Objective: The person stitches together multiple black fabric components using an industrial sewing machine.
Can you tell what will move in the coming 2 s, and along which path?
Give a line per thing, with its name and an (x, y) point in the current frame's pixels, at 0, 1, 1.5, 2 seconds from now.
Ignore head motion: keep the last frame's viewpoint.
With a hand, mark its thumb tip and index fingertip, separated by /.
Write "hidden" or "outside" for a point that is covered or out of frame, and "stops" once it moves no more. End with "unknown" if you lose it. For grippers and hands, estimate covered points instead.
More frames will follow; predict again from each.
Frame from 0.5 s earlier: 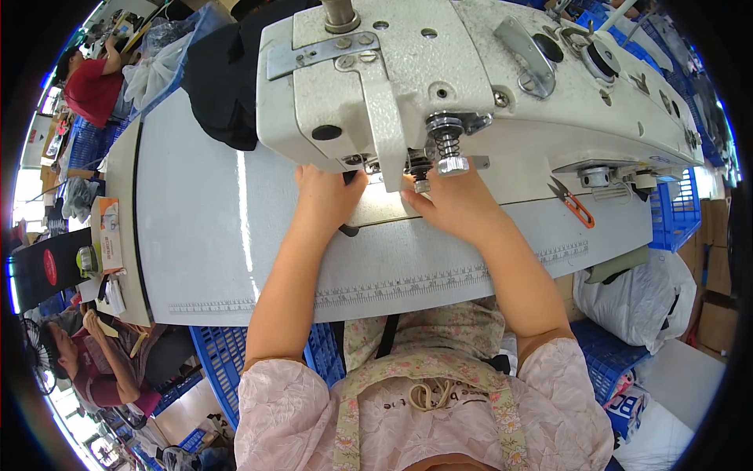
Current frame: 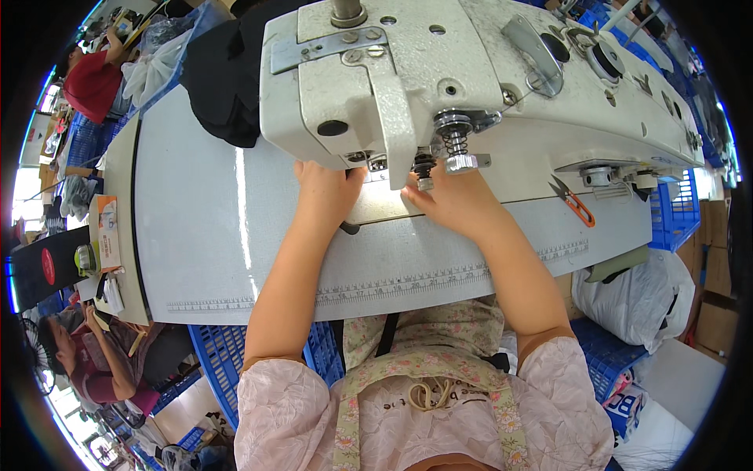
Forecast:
black fabric piece: hidden hidden (200, 159) (229, 194)
left hand: (356, 166)/(355, 156) (357, 161)/(357, 141) (198, 191)/(205, 192) (197, 104)/(170, 107)

